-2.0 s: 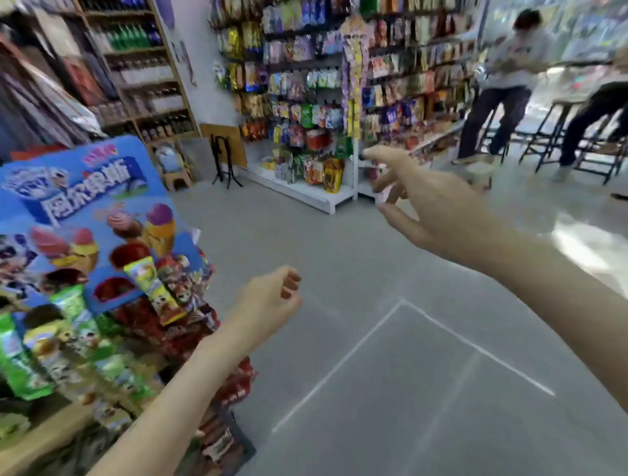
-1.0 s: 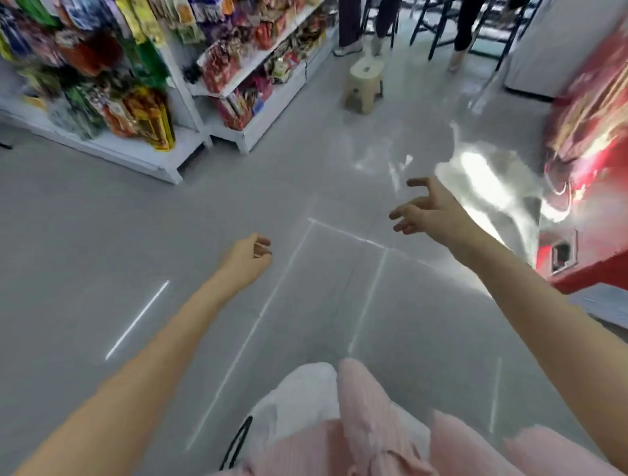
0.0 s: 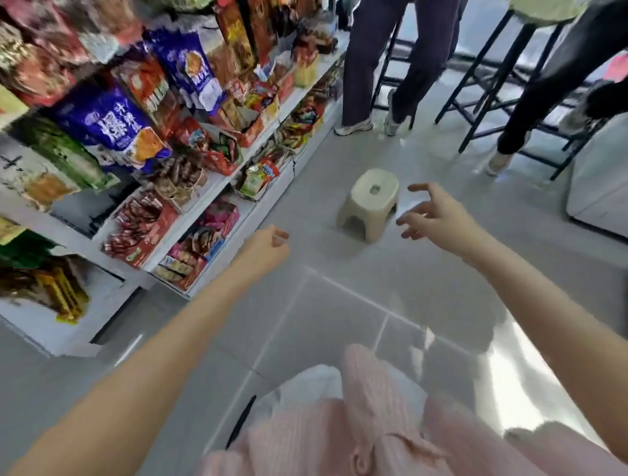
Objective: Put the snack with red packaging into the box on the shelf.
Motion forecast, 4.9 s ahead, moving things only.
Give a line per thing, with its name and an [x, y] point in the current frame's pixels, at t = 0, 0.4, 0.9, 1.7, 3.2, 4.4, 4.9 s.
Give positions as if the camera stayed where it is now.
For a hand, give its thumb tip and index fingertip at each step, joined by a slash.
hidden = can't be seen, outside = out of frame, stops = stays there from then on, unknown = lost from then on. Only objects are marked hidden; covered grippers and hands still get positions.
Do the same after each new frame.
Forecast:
red spicy peanut packet: hidden hidden hidden [300, 97] [312, 107] [299, 84] [274, 91]
red spicy peanut packet: hidden hidden hidden [296, 98] [298, 121] [283, 96] [268, 96]
left hand: [287, 246]/[289, 238] [275, 103]/[273, 104] [258, 45]/[256, 49] [261, 92]/[257, 89] [298, 130]/[290, 124] [275, 111]/[277, 108] [275, 110]/[278, 110]
right hand: [402, 215]/[404, 192] [353, 60]/[354, 50] [300, 16]/[301, 10] [278, 66]/[268, 57] [311, 101]/[306, 99] [297, 83]/[298, 84] [274, 90]/[270, 92]

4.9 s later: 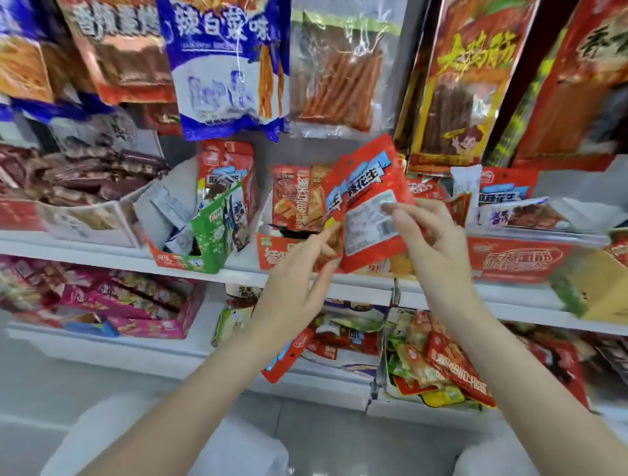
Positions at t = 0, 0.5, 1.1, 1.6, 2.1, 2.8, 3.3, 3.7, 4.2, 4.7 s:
red spicy peanut packet: [374, 206] [339, 175] [343, 173] [232, 230] [231, 240] [202, 139] [206, 141] [202, 177] [209, 170] [199, 190]
red spicy peanut packet: [337, 201] [333, 248] [211, 205] [223, 232] [228, 258] [198, 144] [204, 147] [200, 182] [206, 175] [197, 194]
green cardboard display box: [194, 224] [194, 224] [194, 224] [194, 224] [194, 224] [220, 238] [209, 238] [194, 249] [207, 255] [194, 253]
left hand: [337, 258]/[339, 265] [321, 252]/[319, 238] [202, 207]/[208, 205] [200, 205]/[233, 200] [204, 244]/[217, 228] [230, 206]/[215, 186] [179, 230]/[191, 206] [186, 240]/[191, 221] [200, 227]/[208, 218] [194, 223]/[198, 214]
right hand: [387, 210]/[379, 208] [363, 236]/[376, 233] [354, 205]/[371, 120] [224, 272]/[221, 208] [224, 227]/[206, 190] [228, 122]/[209, 109] [234, 122]/[212, 111] [226, 173]/[208, 165] [235, 148]/[220, 134] [214, 162]/[199, 155]

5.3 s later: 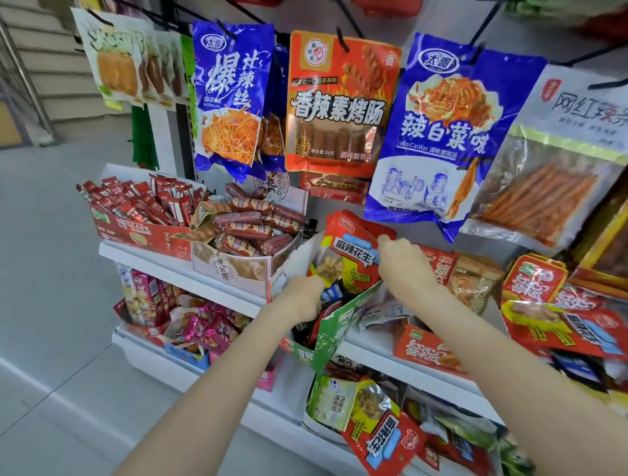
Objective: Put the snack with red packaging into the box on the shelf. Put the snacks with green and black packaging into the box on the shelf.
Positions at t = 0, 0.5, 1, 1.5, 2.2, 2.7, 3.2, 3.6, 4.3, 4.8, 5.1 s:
red spicy peanut packet: [348, 255] [349, 242] [349, 262] [350, 254] stops
bunch of green and black snack packets: hidden hidden hidden hidden [480, 346] [494, 352] [483, 303] [511, 296] outside outside outside
left hand: [311, 302]/[316, 304] [305, 293]/[322, 277] [323, 265]/[324, 247] [285, 298]/[296, 273] [402, 329]/[414, 316] [427, 316]/[427, 303] [423, 319]/[428, 301] [422, 317]/[429, 302] outside outside outside
right hand: [390, 249]/[384, 242] [406, 261]/[406, 254] [379, 257]/[386, 244] [337, 311]/[349, 284] [468, 330]/[459, 325] [493, 338]/[476, 331] [464, 308]/[474, 265] [496, 287]/[499, 290] outside outside outside

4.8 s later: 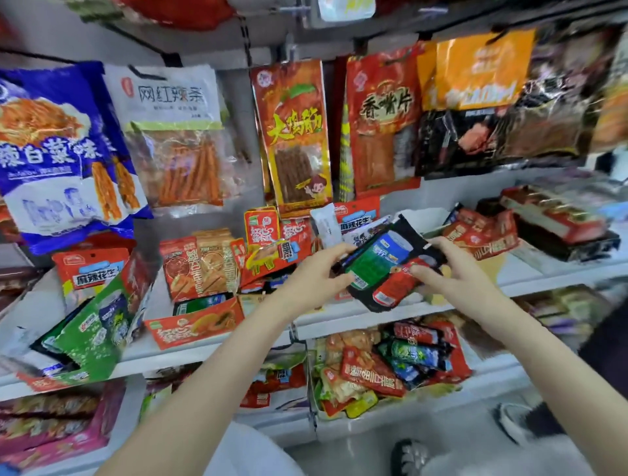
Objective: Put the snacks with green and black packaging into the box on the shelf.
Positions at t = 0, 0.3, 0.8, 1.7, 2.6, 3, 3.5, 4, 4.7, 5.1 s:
red spicy peanut packet: [356, 217] [356, 217] [356, 217] [373, 240] [375, 244] [373, 235] [320, 163] [38, 277] outside [1, 231]
bunch of green and black snack packets: [389, 263] [395, 274] [420, 188] [424, 177] [379, 223] [379, 227] [379, 232] hidden hidden hidden
white and blue snack packet: [327, 225] [327, 225] [327, 225] [343, 262] [341, 260] stops
clear plastic tub with red label: [385, 267] [381, 269] [372, 272] [382, 289] [383, 283] stops
left hand: [355, 271]/[360, 248] [358, 277]/[362, 255] [347, 263]/[352, 258] [356, 235]/[363, 231] [348, 234]/[346, 236] [356, 232]/[347, 212] [306, 236]/[284, 207] [2, 333]/outside outside [36, 329]/[24, 309]
right hand: [408, 266]/[410, 251] [404, 261]/[405, 258] [437, 184]/[440, 177] [439, 173]/[440, 170] [373, 222]/[373, 217] [374, 216]/[372, 214] [339, 128]/[331, 125] [65, 252]/[36, 224] outside [30, 216]/[24, 200]

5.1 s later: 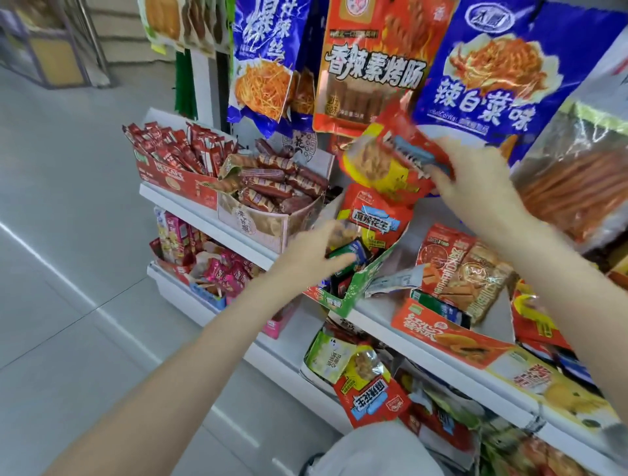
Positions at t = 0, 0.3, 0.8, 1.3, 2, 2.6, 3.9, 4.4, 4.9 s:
red spicy peanut packet: [392, 159] [368, 214] [365, 221] stops
green and black snack packet: [347, 257] [347, 257] [347, 257] [344, 246] [414, 245] [465, 260] outside outside outside
green and black snack packet: hidden hidden hidden hidden hidden [371, 241] outside outside outside
left hand: [353, 253]/[344, 227] [334, 271]/[339, 254] [322, 263]/[332, 258] [306, 257]/[320, 257] [313, 253]/[321, 254] [362, 227]/[361, 217] outside outside outside
right hand: [429, 160]/[428, 141] [407, 205]/[387, 194] [385, 221]/[378, 214] [375, 240]/[361, 206] [426, 222]/[437, 226] [472, 265]/[467, 244] outside outside outside

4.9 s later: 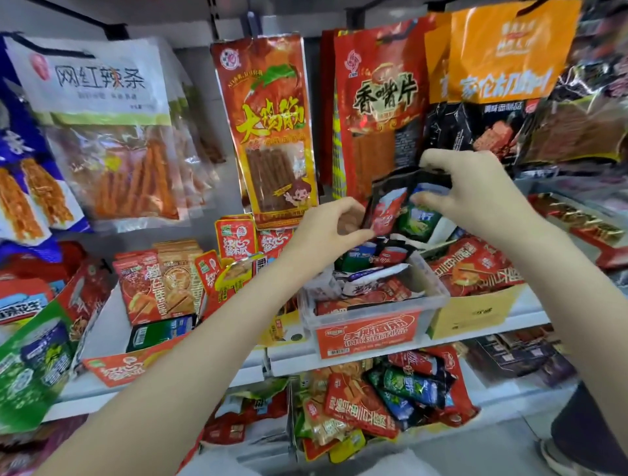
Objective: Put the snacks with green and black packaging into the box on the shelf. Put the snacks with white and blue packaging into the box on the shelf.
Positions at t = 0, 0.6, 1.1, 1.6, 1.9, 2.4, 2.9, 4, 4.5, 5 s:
green and black snack packet: [412, 203] [370, 246] [380, 247] [356, 261] [356, 261] [356, 261] [356, 261] hidden hidden hidden
green and black snack packet: [404, 210] [368, 251] [378, 252] [353, 266] [353, 266] [353, 266] [353, 266] hidden hidden hidden
white and blue snack packet: [375, 279] [375, 279] [380, 272] [334, 245] [369, 272] [361, 257] [285, 355] outside [287, 466] [297, 446]
white and blue snack packet: [325, 286] [325, 286] [325, 286] [325, 286] [325, 286] [309, 252] [209, 351] outside [310, 461] [317, 442]
left hand: [374, 231]/[368, 220] [342, 285]/[333, 273] [363, 268]/[354, 263] [309, 244]/[305, 245] [317, 281]/[319, 255] [287, 232]/[290, 224] [197, 347]/[188, 350] outside/[227, 443] [248, 450]/[247, 403] [241, 411]/[244, 395]
right hand: [406, 194]/[418, 177] [373, 234]/[367, 222] [378, 229]/[387, 233] [345, 264]/[342, 234] [380, 266]/[376, 261] [374, 254]/[371, 247] [319, 339]/[302, 346] outside/[305, 468] [303, 468]/[316, 447] [311, 443]/[325, 426]

